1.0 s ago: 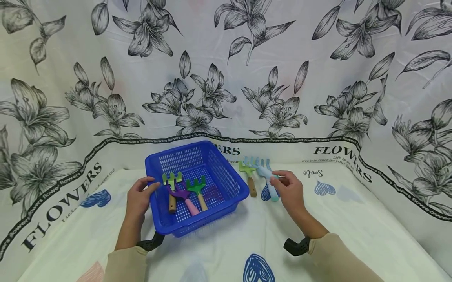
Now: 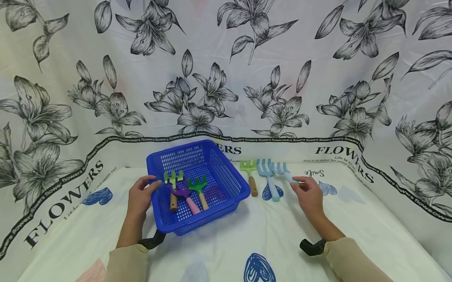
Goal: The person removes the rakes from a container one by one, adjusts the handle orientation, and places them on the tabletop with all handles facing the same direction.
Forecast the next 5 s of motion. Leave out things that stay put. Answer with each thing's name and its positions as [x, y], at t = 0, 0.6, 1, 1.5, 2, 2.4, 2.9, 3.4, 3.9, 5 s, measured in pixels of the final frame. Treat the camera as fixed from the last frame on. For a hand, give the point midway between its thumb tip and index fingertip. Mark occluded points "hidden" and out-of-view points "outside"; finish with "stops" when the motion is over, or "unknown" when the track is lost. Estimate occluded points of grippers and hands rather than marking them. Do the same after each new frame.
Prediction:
right hand: [288, 181] [291, 185] [290, 190] [290, 193] [287, 186] [276, 178] [257, 169] [232, 169] [214, 174] [191, 178]

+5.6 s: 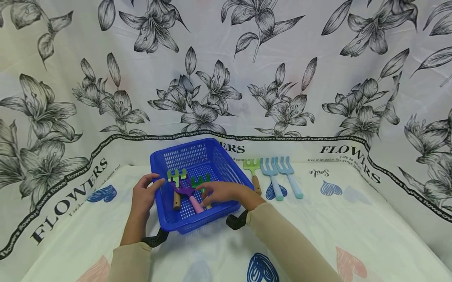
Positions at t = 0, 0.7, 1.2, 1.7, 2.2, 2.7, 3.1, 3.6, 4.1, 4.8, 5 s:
dark green rake with wooden handle: [202, 189] [202, 190] [204, 189] [207, 185] [209, 184] [210, 183] [213, 175] [227, 169] [240, 167] [271, 167] [281, 170]
right hand: [193, 199] [195, 204] [195, 201] [199, 191] [202, 182] [209, 174] [218, 169] [237, 166] [258, 162] [286, 165] [295, 168]

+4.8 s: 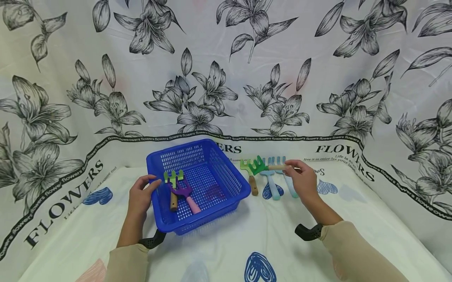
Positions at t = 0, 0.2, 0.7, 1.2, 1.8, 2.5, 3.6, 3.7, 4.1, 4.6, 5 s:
dark green rake with wooden handle: [267, 167] [277, 169] [294, 171] [310, 173] [306, 175] [302, 173] stops
right hand: [282, 165] [291, 167] [307, 170] [316, 173] [314, 186] [307, 184] [300, 173] [297, 171] [277, 166] [254, 168] [244, 167]

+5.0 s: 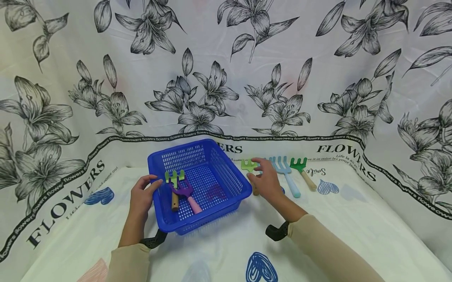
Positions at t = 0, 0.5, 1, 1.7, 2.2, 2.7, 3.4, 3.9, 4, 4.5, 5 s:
purple rake with pink handle: [189, 197] [189, 197] [189, 197] [189, 197] [189, 197] [189, 197] [191, 197] [194, 195] [194, 195] [197, 194] [197, 191]
right hand: [245, 167] [234, 161] [216, 164] [190, 169] [181, 186] [180, 200] [181, 206] [184, 206] [184, 207] [183, 204] [183, 201]

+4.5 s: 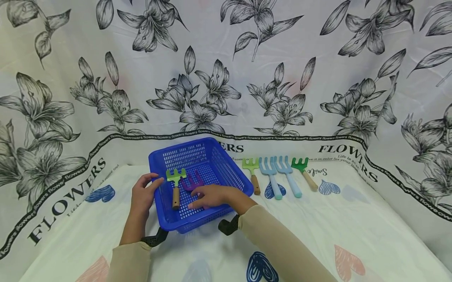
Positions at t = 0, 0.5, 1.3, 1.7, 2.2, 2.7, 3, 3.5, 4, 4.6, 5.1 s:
purple rake with pink handle: [198, 193] [198, 190] [200, 188] [199, 186] [199, 184] [199, 181] [199, 178] [214, 166] [232, 158] [251, 159] [270, 163]
right hand: [185, 203] [184, 199] [189, 194] [189, 191] [192, 188] [194, 180] [202, 170] [221, 161] [246, 156] [268, 161] [285, 163]

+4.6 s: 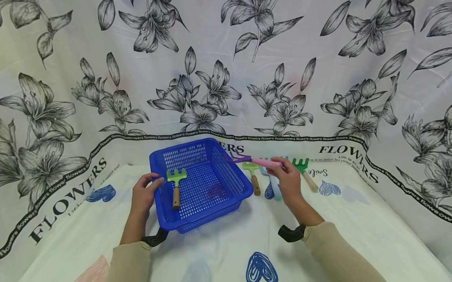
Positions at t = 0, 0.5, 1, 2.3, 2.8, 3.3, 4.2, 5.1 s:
purple rake with pink handle: [251, 160] [270, 163] [286, 167] [315, 172] [322, 173] [328, 175] stops
right hand: [268, 162] [285, 164] [299, 168] [329, 174] [337, 176] [341, 179] [346, 184] [343, 191]

